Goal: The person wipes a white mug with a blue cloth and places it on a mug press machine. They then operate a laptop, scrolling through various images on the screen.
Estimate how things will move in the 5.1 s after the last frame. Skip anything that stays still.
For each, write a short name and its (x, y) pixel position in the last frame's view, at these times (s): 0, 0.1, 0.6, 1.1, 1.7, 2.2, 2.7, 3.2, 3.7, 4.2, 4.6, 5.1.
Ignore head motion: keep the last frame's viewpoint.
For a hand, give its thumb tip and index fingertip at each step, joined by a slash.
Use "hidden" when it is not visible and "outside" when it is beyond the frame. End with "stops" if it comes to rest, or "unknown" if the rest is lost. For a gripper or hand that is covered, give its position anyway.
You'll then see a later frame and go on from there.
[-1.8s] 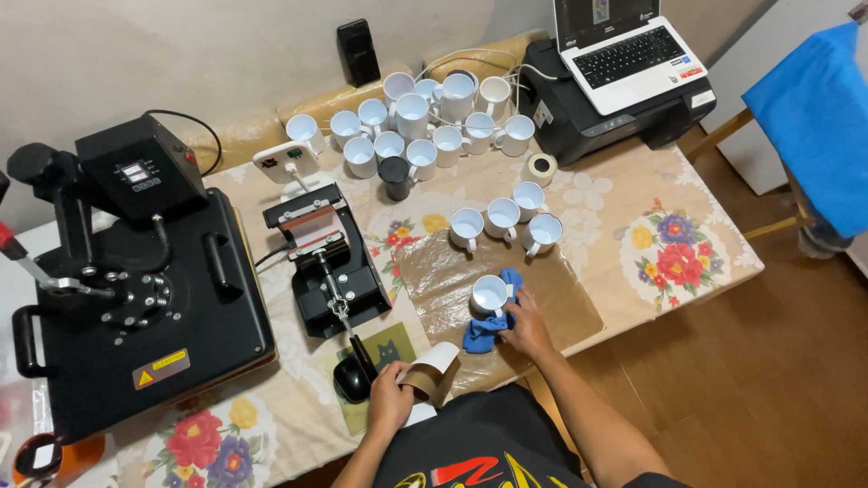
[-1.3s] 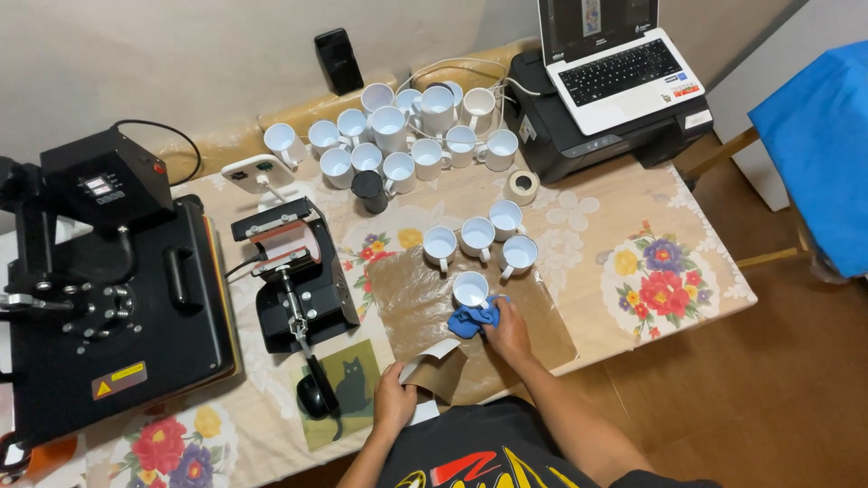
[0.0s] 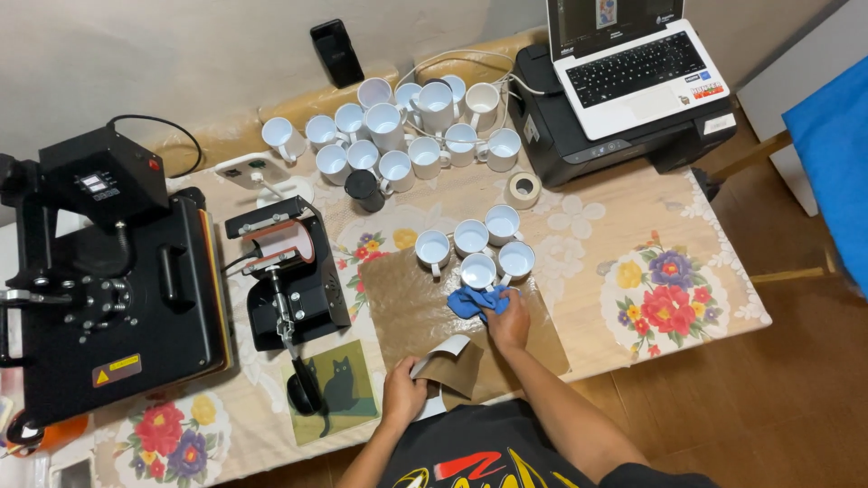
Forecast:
white mug: (384, 126) (384, 126) (384, 126) (384, 126) (384, 126) (384, 126) (384, 126) (384, 126) (384, 126) (394, 134) (385, 134) (403, 223)
blue cloth: (472, 302) (475, 303) (478, 306) (448, 323) (467, 308) (570, 307) stops
brown and white wrapping sheets: (449, 366) (450, 365) (454, 362) (443, 362) (412, 352) (434, 324) (438, 319) (432, 306) (418, 327) (426, 322) (416, 318) (401, 267)
left hand: (417, 378)/(426, 364) (419, 379)/(424, 363) (424, 373)/(430, 361) (415, 373)/(415, 360) (413, 363)/(407, 356) (422, 341)/(422, 348) (411, 327)/(411, 325) (421, 307)/(412, 308) (393, 318)/(390, 317) (410, 321)/(407, 317) (395, 318)/(392, 309) (372, 250)/(380, 240)
right hand: (481, 303)/(500, 298) (487, 304)/(504, 300) (492, 306)/(501, 304) (460, 320)/(463, 310) (496, 312)/(498, 303) (602, 306)/(610, 299) (535, 242)/(549, 222) (423, 268)/(421, 267) (418, 137)/(412, 97) (417, 132)/(412, 116) (409, 116)/(401, 108) (429, 200)/(433, 195)

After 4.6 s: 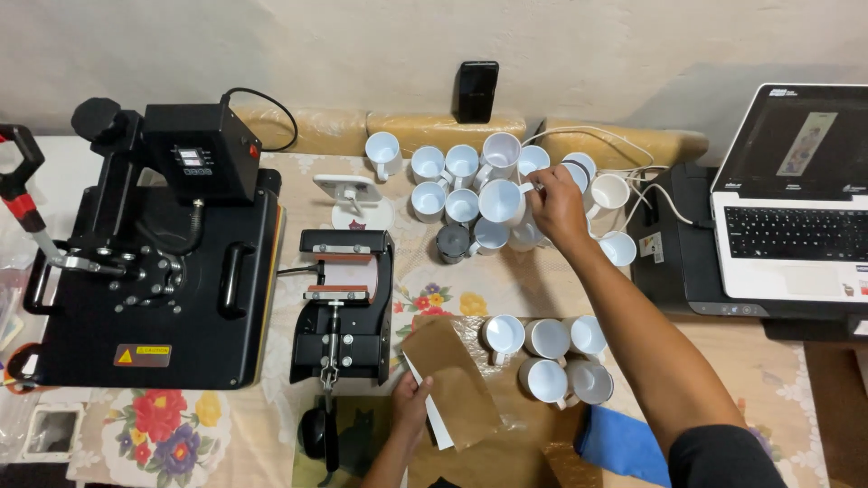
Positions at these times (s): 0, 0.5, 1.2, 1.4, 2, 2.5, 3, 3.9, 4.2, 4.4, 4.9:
white mug: (503, 203) (522, 351) (530, 375) (507, 364) (440, 375) (413, 394) (441, 400) (459, 424) (461, 416) (462, 432) (451, 453)
brown and white wrapping sheets: (452, 384) (472, 352) (559, 330) (527, 386) (427, 364) (407, 389) (435, 395) (454, 430) (455, 425) (458, 438) (449, 457)
left hand: (430, 376)/(429, 363) (448, 323)/(460, 314) (521, 423)/(497, 332) (512, 388)/(484, 329) (428, 367)/(427, 336) (415, 414)/(420, 364) (464, 426)/(455, 375) (501, 475)/(483, 413) (501, 461)/(470, 387) (476, 486)/(453, 375) (466, 475)/(460, 383)
right hand: (532, 190)/(527, 179) (552, 326)/(559, 323) (562, 349)/(552, 350) (543, 355)/(541, 364) (443, 412)/(466, 411) (434, 405)/(453, 406) (464, 418)/(482, 422) (480, 434)/(503, 432) (479, 439)/(506, 449) (481, 441)/(508, 450) (468, 462)/(498, 470)

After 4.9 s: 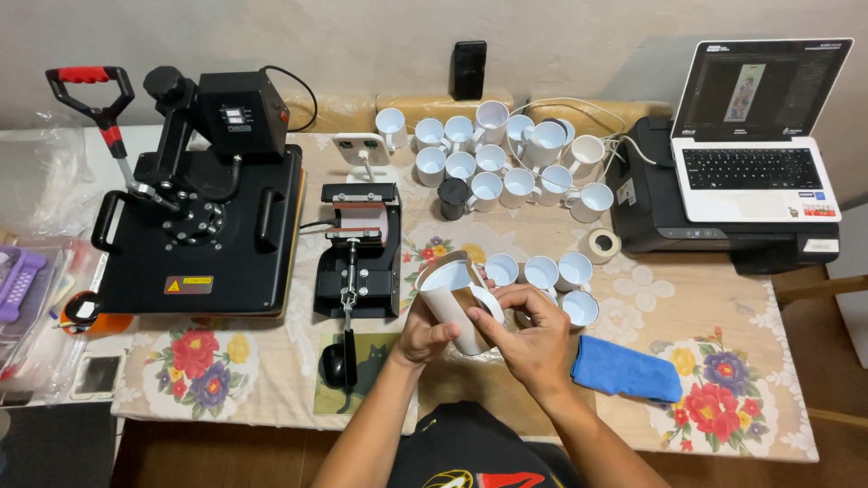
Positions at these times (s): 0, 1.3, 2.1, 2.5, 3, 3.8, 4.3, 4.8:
white mug: (456, 300) (461, 305) (458, 300) (455, 301) (452, 304) (441, 296) (410, 297) (401, 299)
brown and white wrapping sheets: (454, 314) (458, 316) (456, 311) (453, 311) (448, 316) (441, 307) (411, 308) (403, 308)
left hand: (469, 330)/(462, 268) (480, 331)/(469, 296) (494, 321)/(474, 302) (487, 324)/(470, 300) (471, 338)/(485, 292) (472, 323)/(454, 294) (419, 319)/(411, 269) (409, 321)/(396, 262)
right hand: (470, 309)/(494, 313) (472, 309)/(497, 313) (473, 308)/(497, 310) (468, 313)/(495, 310) (468, 321)/(493, 316) (460, 314)/(484, 302) (429, 307)/(453, 296) (421, 312)/(448, 295)

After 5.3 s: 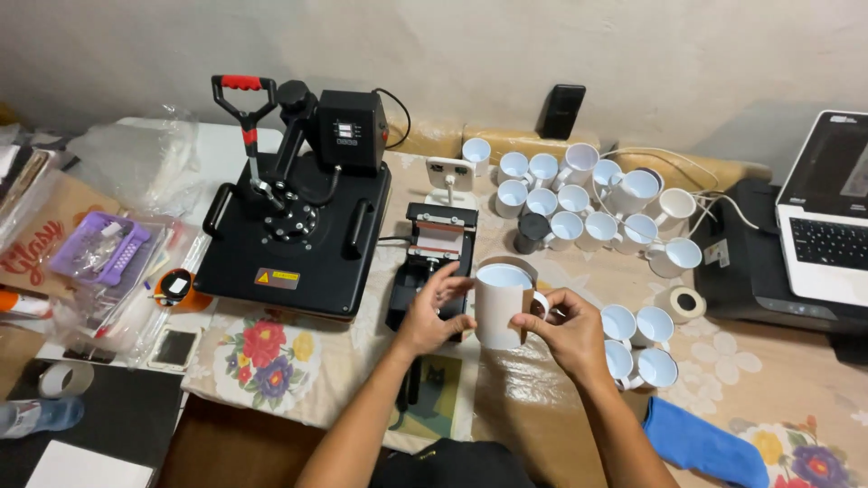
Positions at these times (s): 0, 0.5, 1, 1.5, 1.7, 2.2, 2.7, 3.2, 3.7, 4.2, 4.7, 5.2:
white mug: (503, 301) (504, 303) (497, 294) (496, 255) (490, 256) (473, 253) (462, 250) (449, 246) (438, 247) (433, 248) (433, 247) (428, 239)
brown and white wrapping sheets: (500, 312) (497, 310) (488, 299) (491, 252) (486, 252) (466, 251) (456, 248) (442, 246) (431, 245) (427, 246) (426, 246) (419, 237)
mug press lever with black grip: (404, 389) (404, 389) (404, 389) (404, 389) (412, 375) (412, 375) (414, 376) (414, 375) (415, 376) (413, 374) (411, 376) (406, 355)
left hand: (478, 326)/(456, 265) (389, 182)/(362, 149) (391, 174)/(364, 146) (415, 335)/(406, 327) (420, 377)/(406, 363) (433, 383)/(414, 367) (434, 387)/(415, 369) (434, 386)/(418, 369) (435, 389)/(420, 373) (434, 395)/(415, 372) (435, 400)/(414, 375) (434, 394)/(410, 352)
right hand: (510, 320)/(538, 313) (513, 316)/(535, 323) (502, 305)/(523, 313) (498, 271)/(515, 260) (498, 267)/(501, 255) (494, 267)/(488, 254) (483, 260)/(477, 248) (461, 257)/(462, 248) (443, 254)/(449, 249) (428, 249)/(435, 244) (428, 249)/(438, 242) (431, 245)/(431, 228)

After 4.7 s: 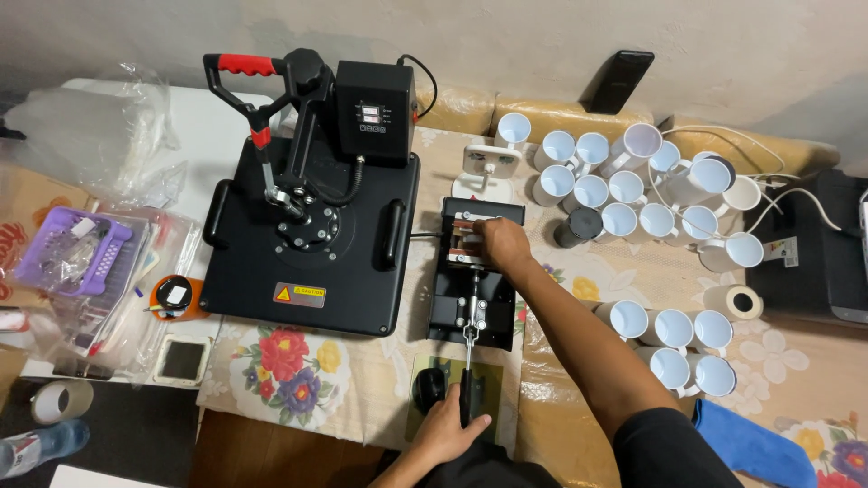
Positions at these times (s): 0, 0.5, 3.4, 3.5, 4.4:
white mug: (468, 241) (467, 237) (495, 242) stops
blue cloth: (747, 446) (747, 446) (747, 446) (747, 446) (694, 424)
brown and white wrapping sheets: (462, 241) (461, 237) (498, 247) stops
mug press lever with black grip: (465, 397) (470, 387) (482, 263) (482, 265) (499, 275)
left hand: (489, 417)/(458, 384) (497, 422)/(461, 370) (479, 255)/(460, 255) (472, 262)/(458, 252) (708, 472)/(705, 472)

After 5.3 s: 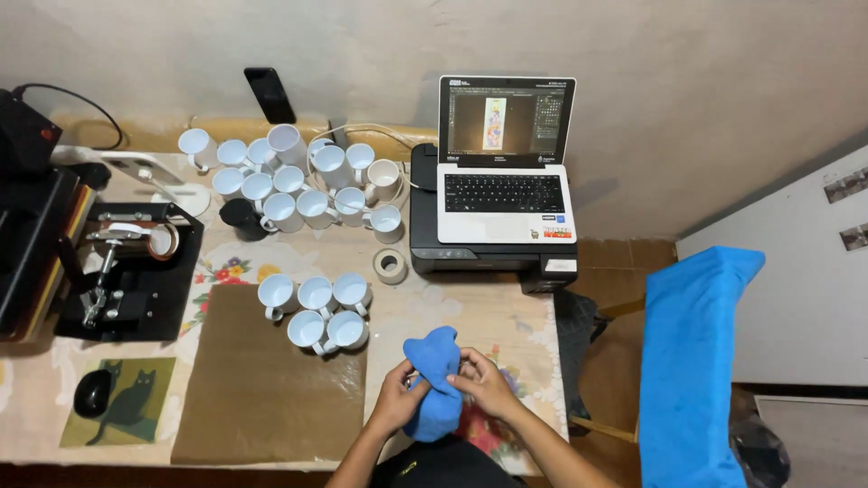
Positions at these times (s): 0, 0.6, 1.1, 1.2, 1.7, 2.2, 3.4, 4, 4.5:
left hand: (434, 376)/(435, 362) (426, 346)/(412, 321) (441, 265)/(431, 236) (440, 267)/(430, 239) (433, 275)/(430, 247) (424, 272)/(430, 249) stops
right hand: (447, 378)/(447, 360) (510, 273)/(514, 252) (503, 254)/(507, 226) (502, 254)/(508, 226) (501, 255)/(505, 233) (503, 254)/(504, 229) (500, 253)/(501, 232) (501, 253)/(504, 231) (502, 254)/(511, 226)

